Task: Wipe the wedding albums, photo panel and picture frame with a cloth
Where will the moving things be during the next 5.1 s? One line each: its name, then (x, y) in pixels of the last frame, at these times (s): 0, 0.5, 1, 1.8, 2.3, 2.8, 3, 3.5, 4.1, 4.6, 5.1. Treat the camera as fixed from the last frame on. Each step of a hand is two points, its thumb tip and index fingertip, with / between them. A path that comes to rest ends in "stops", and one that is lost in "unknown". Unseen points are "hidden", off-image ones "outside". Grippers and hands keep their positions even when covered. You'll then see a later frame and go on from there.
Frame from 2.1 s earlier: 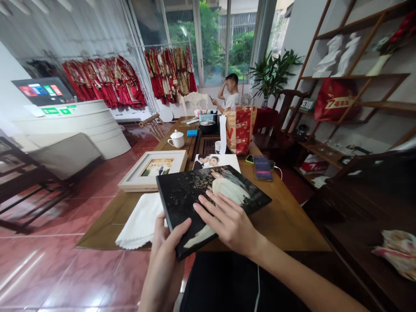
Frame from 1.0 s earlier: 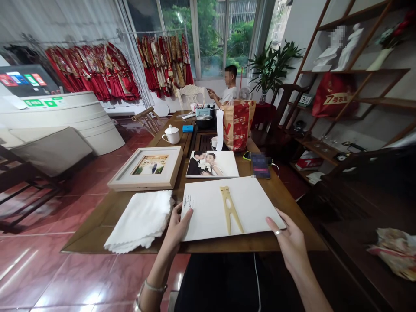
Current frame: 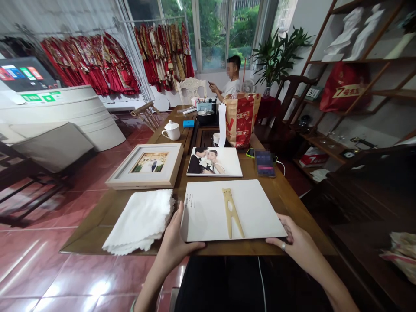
folded white cloth: (140, 221) (140, 221) (140, 221) (197, 196) (198, 236) (203, 190) (202, 206) (206, 217) (203, 217) (206, 196) (226, 242)
left hand: (202, 242)/(184, 201) (201, 241)/(184, 202) (136, 254)/(144, 218) (200, 208)/(210, 184) (194, 262)/(213, 220) (211, 199)/(213, 179) (208, 222)/(213, 195) (211, 235)/(218, 205) (208, 238)/(215, 205) (215, 210)/(216, 187) (239, 270)/(242, 227)
right hand: (267, 237)/(270, 216) (265, 237)/(270, 221) (270, 211)/(269, 199) (253, 203)/(247, 193) (252, 204)/(247, 192) (253, 203)/(247, 191) (252, 203)/(247, 192) (252, 203)/(247, 191) (252, 204)/(247, 191) (255, 204)/(250, 194) (255, 204)/(250, 194)

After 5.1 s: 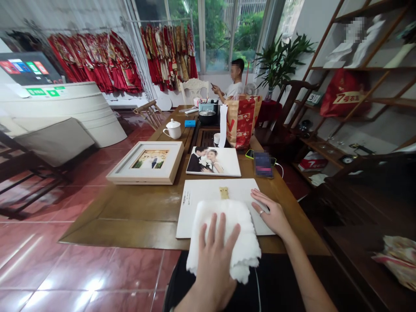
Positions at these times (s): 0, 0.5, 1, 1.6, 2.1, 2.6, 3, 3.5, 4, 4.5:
folded white cloth: (223, 238) (228, 188) (238, 219) (238, 205) (223, 208) (230, 240) (198, 187) (198, 234) (195, 186) (197, 238)
left hand: (234, 266)/(239, 225) (242, 200)/(237, 179) (252, 247)/(253, 212) (254, 229)/(248, 197) (232, 230)/(234, 199) (235, 272)/(247, 230) (204, 201)/(209, 181) (197, 258)/(215, 220) (202, 198)/(207, 180) (198, 262)/(214, 223)
right hand: (252, 203)/(248, 193) (253, 204)/(249, 193) (258, 206)/(250, 193) (262, 205)/(252, 195) (256, 204)/(251, 194) stops

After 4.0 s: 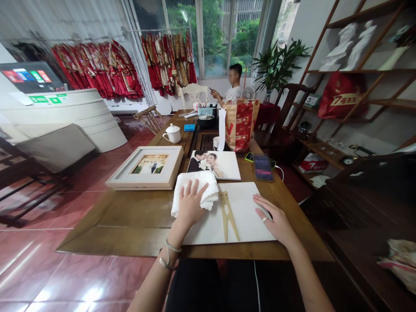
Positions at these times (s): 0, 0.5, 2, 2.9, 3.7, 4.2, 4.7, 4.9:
folded white cloth: (194, 192) (197, 246) (194, 191) (197, 194) (216, 194) (224, 237) (225, 198) (225, 194)
left hand: (202, 204)/(206, 184) (198, 271)/(214, 230) (202, 199)/(203, 185) (205, 204)/(205, 185) (227, 205)/(222, 184) (237, 259)/(235, 216) (242, 213)/(235, 189) (241, 208)/(235, 185)

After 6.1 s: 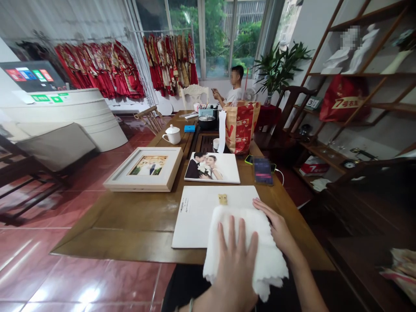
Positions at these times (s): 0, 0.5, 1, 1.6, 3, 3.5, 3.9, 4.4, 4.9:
folded white cloth: (243, 248) (239, 194) (224, 195) (189, 201) (199, 231) (201, 212) (203, 243) (203, 203) (199, 204)
left hand: (260, 285)/(257, 233) (252, 210)/(253, 190) (233, 212)/(239, 194) (194, 215)/(204, 192) (200, 259)/(214, 220) (206, 234)/(210, 202) (206, 274)/(217, 228) (209, 221)/(213, 196) (209, 219)/(207, 195)

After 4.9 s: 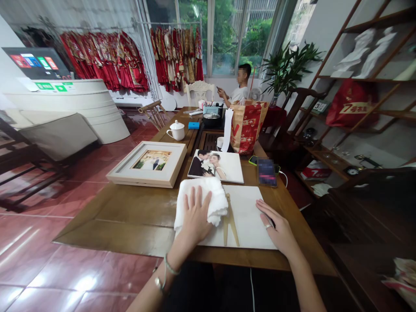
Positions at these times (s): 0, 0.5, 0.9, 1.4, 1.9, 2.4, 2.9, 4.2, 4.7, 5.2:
folded white cloth: (201, 202) (220, 220) (227, 205) (250, 243) (237, 200) (202, 193) (201, 220) (200, 189) (205, 240) (204, 198)
left hand: (210, 217)/(210, 193) (235, 246)/(231, 208) (243, 225)/(235, 196) (270, 273)/(259, 227) (253, 220)/(245, 190) (208, 209)/(212, 186) (196, 250)/(215, 212) (207, 204)/(210, 182) (214, 270)/(218, 226) (213, 215)/(214, 187)

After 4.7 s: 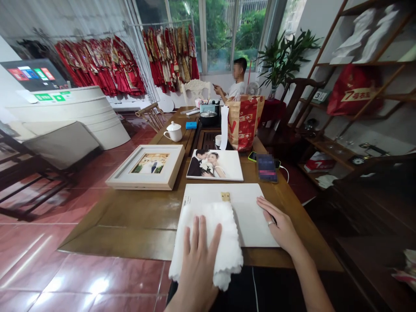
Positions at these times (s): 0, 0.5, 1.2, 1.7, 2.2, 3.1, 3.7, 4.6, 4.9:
folded white cloth: (207, 241) (204, 198) (203, 207) (240, 200) (248, 194) (244, 214) (232, 202) (227, 201) (244, 239)
left hand: (218, 271)/(219, 227) (214, 215)/(214, 187) (214, 222)/(216, 196) (255, 217)/(249, 192) (262, 206)/(257, 188) (261, 238)/(253, 204) (244, 220)/(239, 193) (242, 217)/(239, 193) (263, 275)/(259, 228)

